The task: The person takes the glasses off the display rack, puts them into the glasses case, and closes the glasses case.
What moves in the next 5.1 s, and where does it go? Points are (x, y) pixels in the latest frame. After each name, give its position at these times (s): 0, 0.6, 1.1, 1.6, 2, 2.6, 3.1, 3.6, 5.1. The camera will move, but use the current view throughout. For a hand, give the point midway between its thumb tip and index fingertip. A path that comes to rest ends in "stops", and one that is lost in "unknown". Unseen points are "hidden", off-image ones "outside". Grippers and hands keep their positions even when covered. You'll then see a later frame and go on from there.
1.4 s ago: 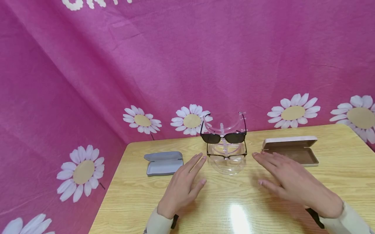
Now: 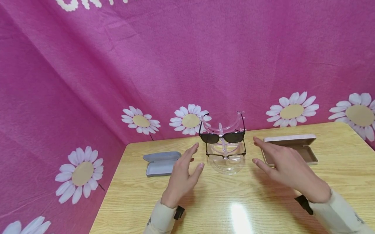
left hand: (203, 151) (201, 145) (199, 140) (199, 135) (200, 134) (200, 132) (202, 133) (202, 134) (204, 136)
right hand: (253, 148) (251, 141) (249, 136) (248, 132) (245, 129) (243, 128) (243, 128) (242, 129) (243, 133)

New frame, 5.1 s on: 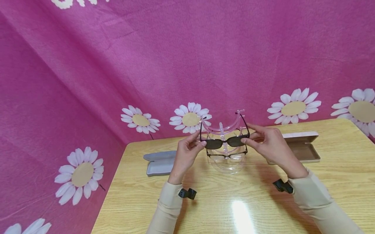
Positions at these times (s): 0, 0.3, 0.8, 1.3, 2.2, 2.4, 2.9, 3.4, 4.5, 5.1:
black sunglasses: (225, 142) (226, 145) (227, 147) (229, 151) (232, 164) (233, 166) (231, 160) (231, 156) (233, 159) (231, 161)
left hand: (205, 135) (205, 136) (206, 138) (207, 141) (207, 153) (206, 154) (205, 149) (204, 146) (206, 151) (206, 151)
right hand: (244, 131) (244, 133) (246, 135) (249, 138) (254, 150) (254, 151) (254, 146) (254, 143) (255, 148) (253, 155)

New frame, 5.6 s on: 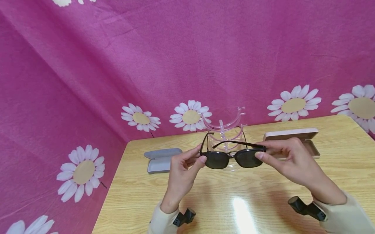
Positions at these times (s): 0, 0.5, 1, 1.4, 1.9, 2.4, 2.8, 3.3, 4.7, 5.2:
right hand: (255, 150) (253, 151) (253, 151) (252, 151) (252, 151) (251, 152) (251, 152) (250, 152) (247, 146) (247, 146)

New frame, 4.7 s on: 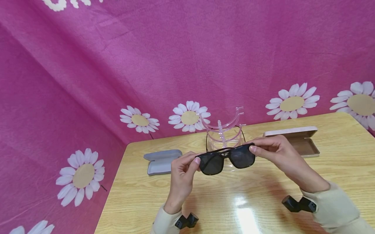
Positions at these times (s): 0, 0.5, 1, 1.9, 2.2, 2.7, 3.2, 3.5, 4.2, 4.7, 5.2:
black sunglasses: (227, 158) (226, 158) (228, 157) (249, 155) (259, 154) (272, 154) (279, 150) (283, 148) (291, 147) stops
left hand: (204, 155) (204, 155) (206, 157) (227, 155) (236, 155) (250, 155) (256, 150) (260, 149) (268, 148) stops
right hand: (246, 146) (245, 146) (248, 146) (267, 144) (276, 144) (287, 144) (294, 140) (298, 139) (307, 139) stops

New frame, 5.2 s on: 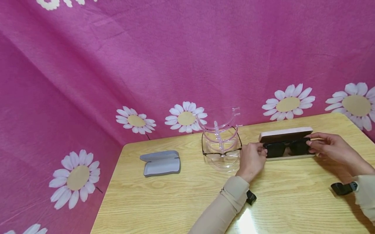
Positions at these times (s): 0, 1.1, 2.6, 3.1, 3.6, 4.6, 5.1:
black sunglasses: (287, 148) (285, 145) (285, 146) (285, 145) (285, 145) (273, 148) (273, 148)
left hand: (265, 148) (267, 147) (269, 152) (267, 148) (268, 149) (260, 158) (239, 157)
right hand: (303, 140) (306, 141) (304, 141) (305, 140) (304, 140) (289, 144) (277, 146)

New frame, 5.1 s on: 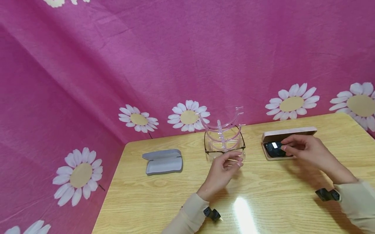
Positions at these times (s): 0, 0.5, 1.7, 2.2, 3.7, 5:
thin-framed clear eyeglasses: (225, 153) (225, 153) (225, 153) (226, 152) (230, 158) (232, 170)
left hand: (242, 157) (218, 150) (205, 147) (207, 146) (212, 149) (210, 159)
right hand: (281, 146) (268, 144) (245, 142) (244, 143) (244, 146) (249, 156)

